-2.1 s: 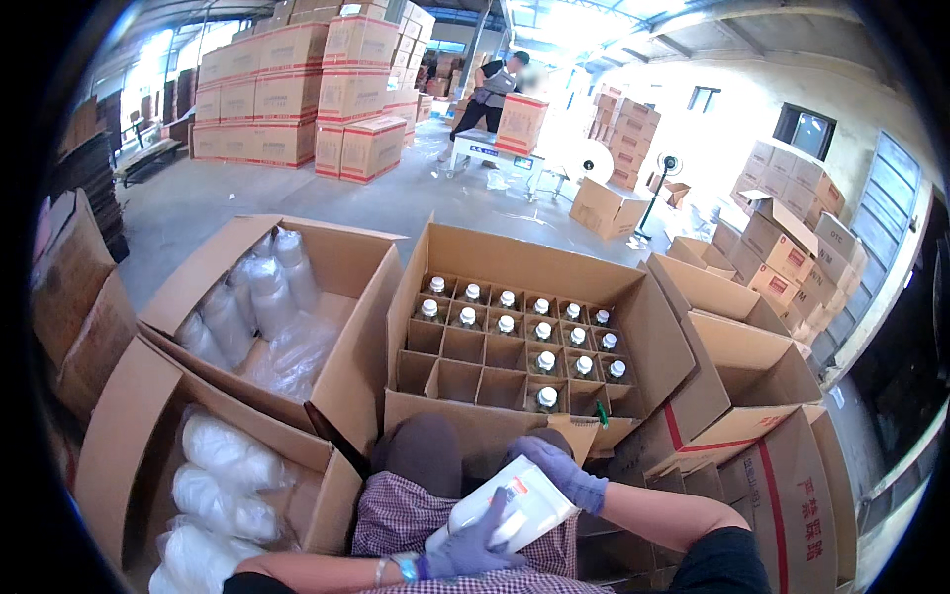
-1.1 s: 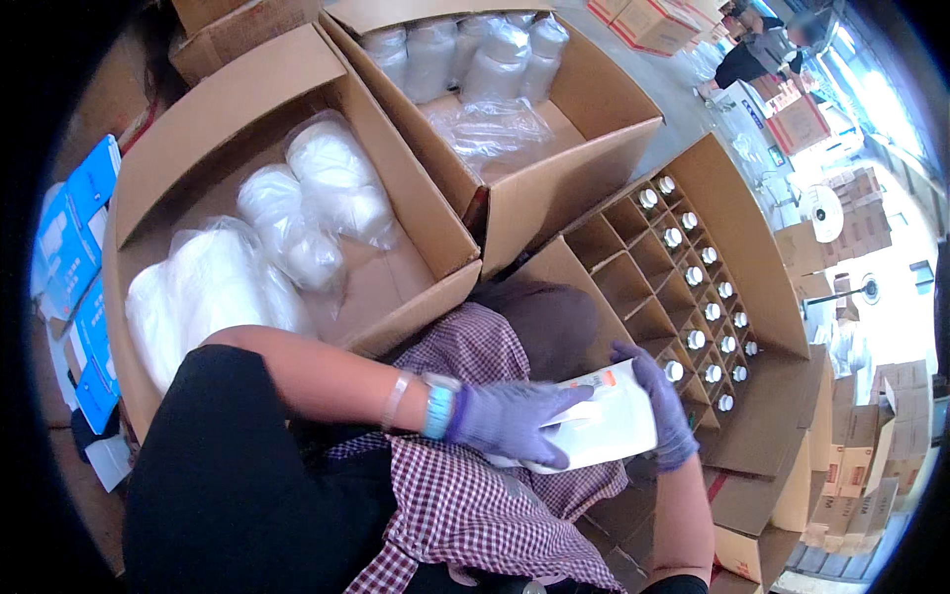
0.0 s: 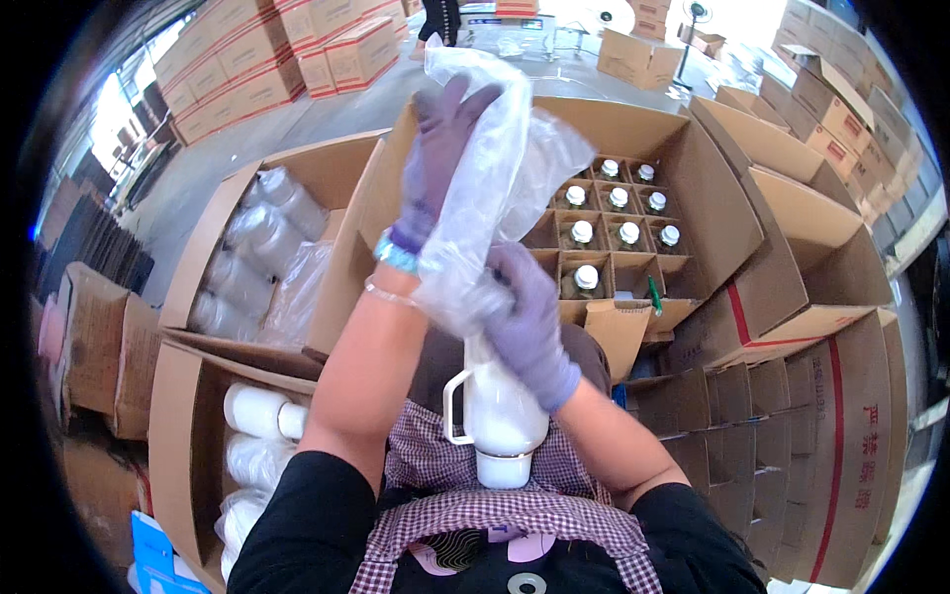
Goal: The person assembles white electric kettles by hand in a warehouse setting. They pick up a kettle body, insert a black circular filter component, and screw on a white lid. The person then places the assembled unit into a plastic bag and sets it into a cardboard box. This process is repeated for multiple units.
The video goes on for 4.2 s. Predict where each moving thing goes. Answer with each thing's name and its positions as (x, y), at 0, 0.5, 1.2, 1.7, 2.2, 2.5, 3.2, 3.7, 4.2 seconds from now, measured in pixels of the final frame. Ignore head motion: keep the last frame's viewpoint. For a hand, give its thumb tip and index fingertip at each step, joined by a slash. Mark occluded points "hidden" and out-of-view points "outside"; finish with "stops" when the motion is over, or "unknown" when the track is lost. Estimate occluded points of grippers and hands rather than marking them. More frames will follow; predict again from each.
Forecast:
white kettle with handle: (505, 404) (505, 404) (518, 367) (785, 488) (780, 501) hidden hidden hidden hidden
white kettle with handle: (263, 411) (263, 411) (263, 411) (263, 411) (263, 411) (263, 411) (275, 413) (252, 376) (445, 338)
clear plastic bag: (482, 186) (469, 217) (465, 276) (811, 504) (788, 501) hidden hidden hidden hidden
left hand: (450, 126)/(467, 99) (399, 232)/(411, 217) (445, 345)/(471, 337) (629, 515)/(661, 495) (323, 311)/(323, 289) (188, 378)/(176, 364) (246, 403)/(236, 405) (206, 436)/(166, 386) (320, 343)/(365, 310)
right hand: (465, 297)/(486, 243) (555, 264)/(559, 246) (509, 504)/(545, 436) (767, 537)/(791, 536) (782, 504)/(784, 510) (759, 450)/(778, 435) (623, 383)/(625, 354) (453, 386)/(411, 367) (537, 404)/(537, 342)

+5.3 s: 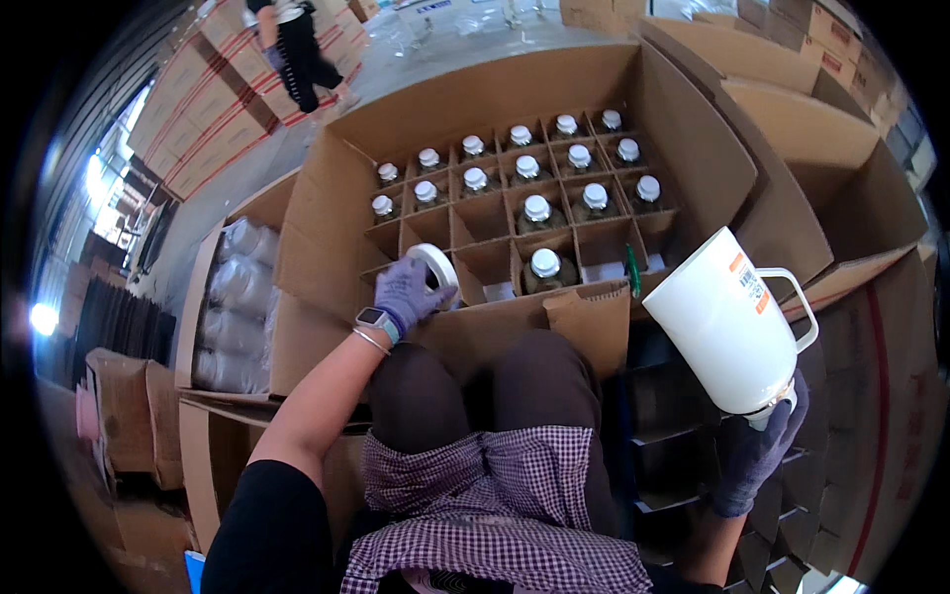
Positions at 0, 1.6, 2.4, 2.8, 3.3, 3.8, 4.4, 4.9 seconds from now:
white kettle with handle: (727, 327) (471, 384) (345, 478) (342, 510) (420, 405) (457, 419) (465, 422) (465, 422)
glass liner with white cap: (546, 267) hidden (383, 477) (377, 539) hidden hidden hidden hidden
white round kettle lid: (433, 272) hidden hidden (409, 336) (409, 336) (411, 298) (414, 262) (288, 385)
black circular component: (427, 278) hidden hidden (425, 332) (425, 332) (418, 297) (413, 264) (313, 403)
left hand: (450, 293)/(422, 271) (382, 429)/(370, 389) (300, 483)/(340, 417) (309, 478)/(356, 448) (350, 462)/(347, 416) (450, 306)/(447, 302) (402, 260)/(409, 239) (333, 388)/(363, 320)
right hand: (786, 401)/(790, 375) (552, 372)/(547, 334) outside/(277, 509) outside/(285, 564) (476, 454)/(490, 409) (451, 376)/(441, 340) (508, 317)/(499, 290) (372, 402)/(325, 334)

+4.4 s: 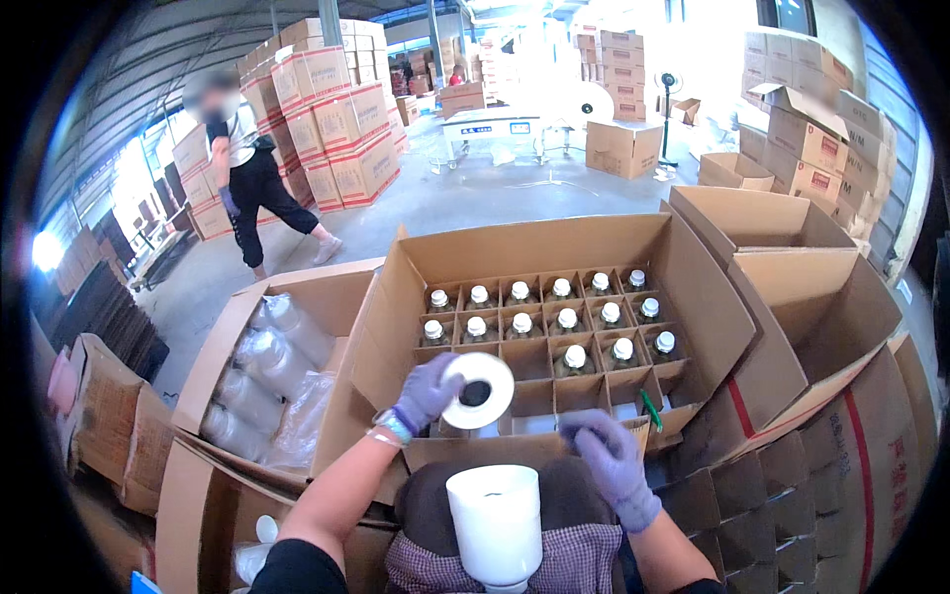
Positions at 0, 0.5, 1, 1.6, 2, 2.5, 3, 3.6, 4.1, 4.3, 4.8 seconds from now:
white kettle with handle: (496, 523) (496, 523) (496, 523) (496, 523) (498, 529) (511, 549) (493, 544) (491, 537) (506, 548) (506, 553) (494, 556)
white round kettle lid: (477, 391) (436, 480) (504, 458) (490, 460) (486, 479) (491, 498) (479, 495) (490, 491) (503, 504) (507, 512) (489, 550)
black circular component: (475, 392) (470, 495) hidden hidden hidden hidden hidden hidden hidden hidden (499, 582)
left hand: (459, 386)/(463, 369) (446, 488)/(460, 435) (511, 513)/(506, 448) (476, 488)/(479, 448) (467, 482)/(489, 471) (518, 545)/(514, 511) (447, 480)/(474, 486) (460, 476)/(481, 465) (456, 478)/(487, 491) (455, 507)/(481, 511) (500, 489)/(512, 464)
right hand: (568, 443)/(561, 422) (471, 502)/(461, 443) (489, 455)/(492, 416) (540, 418)/(531, 397) (511, 478)/(499, 470) (541, 495)/(514, 503) (495, 526)/(495, 492) (498, 548)/(486, 504) (541, 489)/(523, 488) (528, 496)/(510, 494) outside/(481, 578)

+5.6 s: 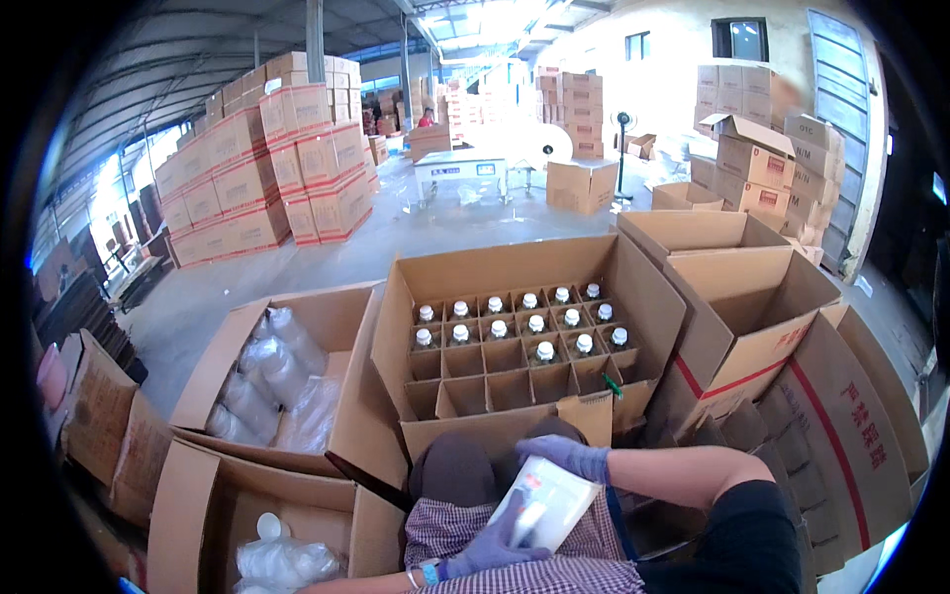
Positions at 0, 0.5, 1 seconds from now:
white kettle with handle: (540, 508) (524, 503) (511, 497)
white round kettle lid: (563, 472) (528, 473) (522, 466)
left hand: (524, 540)/(508, 496) (503, 535)/(490, 485) (482, 525)/(465, 485)
right hand: (507, 473)/(496, 457) (510, 504)/(474, 461) (564, 384)/(571, 381)

